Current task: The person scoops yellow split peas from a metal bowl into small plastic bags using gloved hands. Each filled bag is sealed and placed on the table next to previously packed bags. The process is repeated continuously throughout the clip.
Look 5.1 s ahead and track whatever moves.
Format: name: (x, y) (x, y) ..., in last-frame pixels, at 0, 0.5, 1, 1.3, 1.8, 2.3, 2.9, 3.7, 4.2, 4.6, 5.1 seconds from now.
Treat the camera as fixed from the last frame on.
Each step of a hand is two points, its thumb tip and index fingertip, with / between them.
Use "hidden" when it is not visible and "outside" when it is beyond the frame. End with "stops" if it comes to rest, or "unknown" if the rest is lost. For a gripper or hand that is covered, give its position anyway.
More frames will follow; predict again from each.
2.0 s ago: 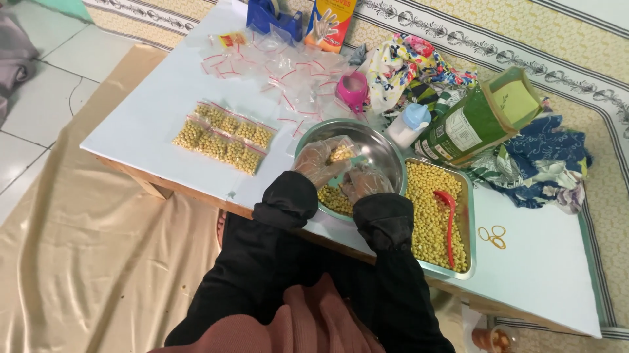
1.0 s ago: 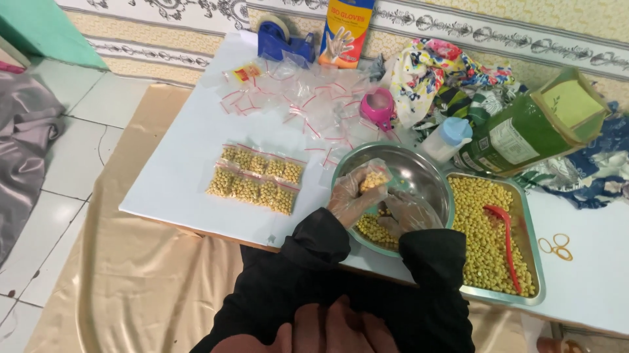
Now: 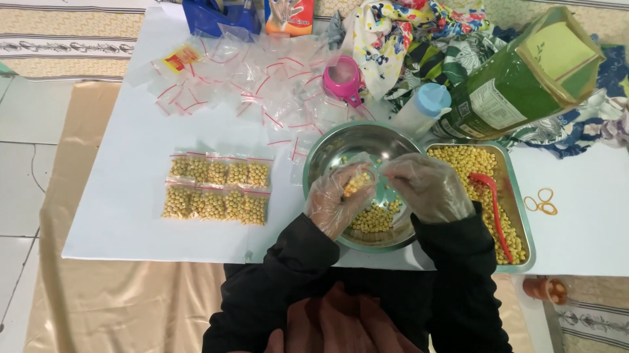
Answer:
left hand: (376, 191)/(366, 168) (378, 196)/(369, 173) (374, 193)/(360, 167) (374, 198)/(364, 164) (362, 175)/(361, 173) (364, 179)/(359, 176) (368, 183)/(361, 181) (364, 182)/(359, 180) (362, 182)/(358, 176) (360, 180)/(354, 177) (364, 184)/(362, 178)
right hand: (386, 179)/(384, 176) (373, 176)/(364, 172) (358, 193)/(370, 169) (371, 174)/(378, 178) (375, 180)/(377, 182) (376, 186)/(381, 186) (375, 182)/(377, 188) (360, 179)/(368, 180) (359, 179)/(369, 183) (366, 178)/(364, 174) (363, 189)/(373, 185)

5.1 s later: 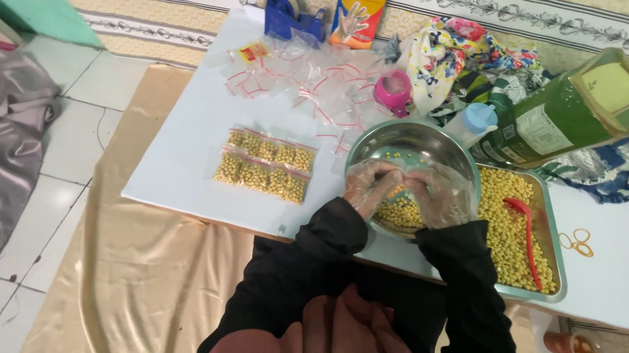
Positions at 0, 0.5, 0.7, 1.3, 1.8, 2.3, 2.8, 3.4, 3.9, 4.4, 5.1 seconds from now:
small zip bag of yellow peas: (397, 188) (364, 176) (334, 179) (276, 179) (250, 178) (256, 175) (251, 176) stops
left hand: (401, 178)/(398, 174) (338, 190)/(329, 161) (331, 194)/(324, 174) (249, 188)/(231, 169) (250, 181)/(241, 163) (254, 185)/(247, 165) (304, 212)/(298, 193) (376, 178)/(380, 164) (323, 110)/(320, 96) (319, 106)/(315, 93) (302, 106)/(297, 94)
right hand: (400, 181)/(409, 180) (368, 170)/(373, 167) (334, 172)/(337, 170) (272, 162)/(275, 160) (259, 162)/(263, 161) (271, 153)/(275, 143) (395, 186)/(394, 176) (400, 215)/(393, 207) (358, 136)/(351, 131) (357, 139)/(342, 128) (331, 158)/(334, 139)

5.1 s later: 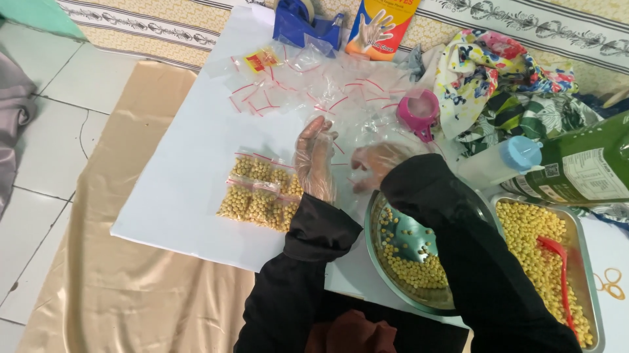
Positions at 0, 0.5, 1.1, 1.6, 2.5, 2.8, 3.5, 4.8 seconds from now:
small clear zip bag with red seal: hidden (380, 154) (443, 211) (452, 217) (456, 219) (457, 222) (459, 222) (456, 218)
left hand: (327, 137)/(321, 121) (343, 142)/(337, 124) (448, 215)/(463, 184) (449, 213)/(453, 211) (450, 214)/(448, 203) (455, 224)/(456, 209) (450, 217)/(449, 212) (459, 244)/(470, 200)
right hand: (351, 188)/(355, 166) (374, 161)/(377, 161) (445, 210)/(455, 192) (461, 209)/(471, 200) (468, 215)/(480, 208) (471, 217)/(479, 208) (475, 215)/(506, 208) (480, 230)/(484, 221)

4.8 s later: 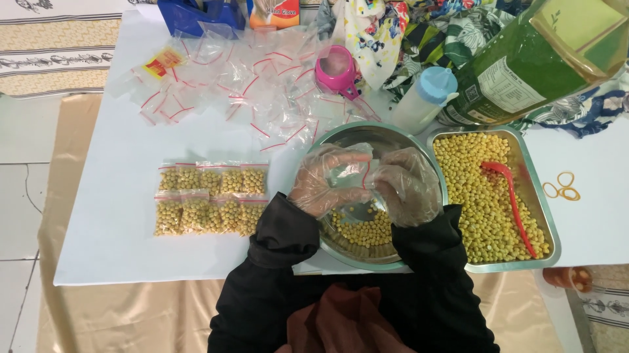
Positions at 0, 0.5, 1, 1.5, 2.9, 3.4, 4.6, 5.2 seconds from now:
small clear zip bag with red seal: (354, 176) (357, 181) (353, 175) (354, 173) (353, 174) (348, 177) (344, 166) (343, 170)
left hand: (369, 200)/(367, 154) (367, 211)/(370, 165) (368, 194)/(360, 162) (348, 166)/(358, 155) (375, 205)/(368, 142) (366, 197)/(367, 161) (366, 182)/(355, 148) (365, 188)/(359, 152)
right hand: (371, 183)/(376, 173) (376, 189)/(387, 188) (367, 179)/(371, 177) (369, 177)/(376, 172) (370, 176)/(371, 173) (362, 189)/(360, 174) (358, 198)/(356, 171) (385, 233)/(371, 188)

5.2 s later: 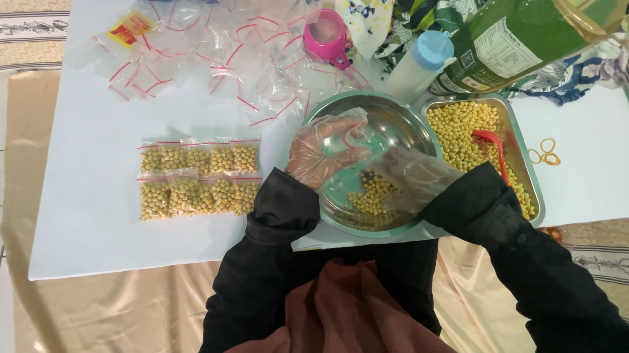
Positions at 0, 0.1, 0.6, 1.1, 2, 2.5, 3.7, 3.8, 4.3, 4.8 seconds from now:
small clear zip bag with red seal: (346, 140) (347, 140) (355, 143) (355, 146) (356, 143) (356, 143) (358, 145) (358, 145) (352, 142) (353, 144)
left hand: (370, 157)/(362, 120) (370, 157)/(364, 120) (375, 160)/(368, 124) (384, 165)/(374, 128) (372, 159)/(363, 123) (374, 160)/(366, 124) (379, 161)/(368, 128) (379, 160)/(371, 128) (375, 152)/(367, 119) (370, 159)/(367, 125)
right hand: (382, 205)/(367, 160) (381, 217)/(378, 158) (389, 177)/(380, 176) (381, 143)/(370, 137) (349, 185)/(357, 154) (382, 210)/(370, 179) (375, 140)/(366, 128) (383, 129)/(374, 122) (356, 161)/(345, 156) (377, 217)/(378, 165)

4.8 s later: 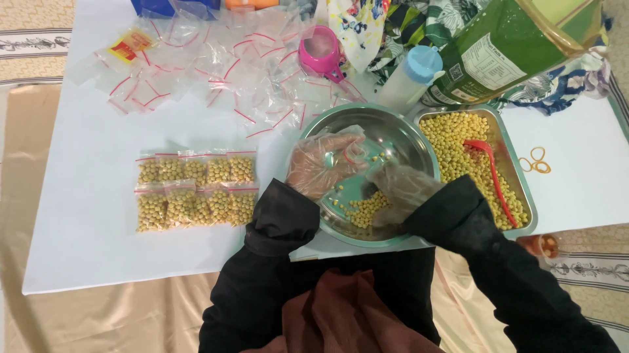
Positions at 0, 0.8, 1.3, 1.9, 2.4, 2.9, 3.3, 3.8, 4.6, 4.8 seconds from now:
small clear zip bag with red seal: (345, 157) (350, 158) (347, 159) (342, 156) (342, 157) (345, 159) (346, 158) (346, 153) (355, 148) (350, 142)
left hand: (362, 172)/(359, 139) (371, 172)/(362, 141) (367, 173)/(362, 144) (363, 166)/(355, 136) (367, 160)/(359, 138) (369, 164)/(359, 142) (369, 169)/(361, 147) (365, 159)/(365, 139) (369, 174)/(361, 127) (364, 162)/(349, 145)
right hand: (369, 228)/(369, 177) (384, 152)/(375, 145) (378, 146)/(369, 134) (337, 224)/(327, 194) (380, 221)/(379, 190) (387, 155)/(382, 152) (361, 150)/(356, 146) (381, 140)/(379, 127) (352, 172)/(353, 141) (355, 167)/(360, 145)

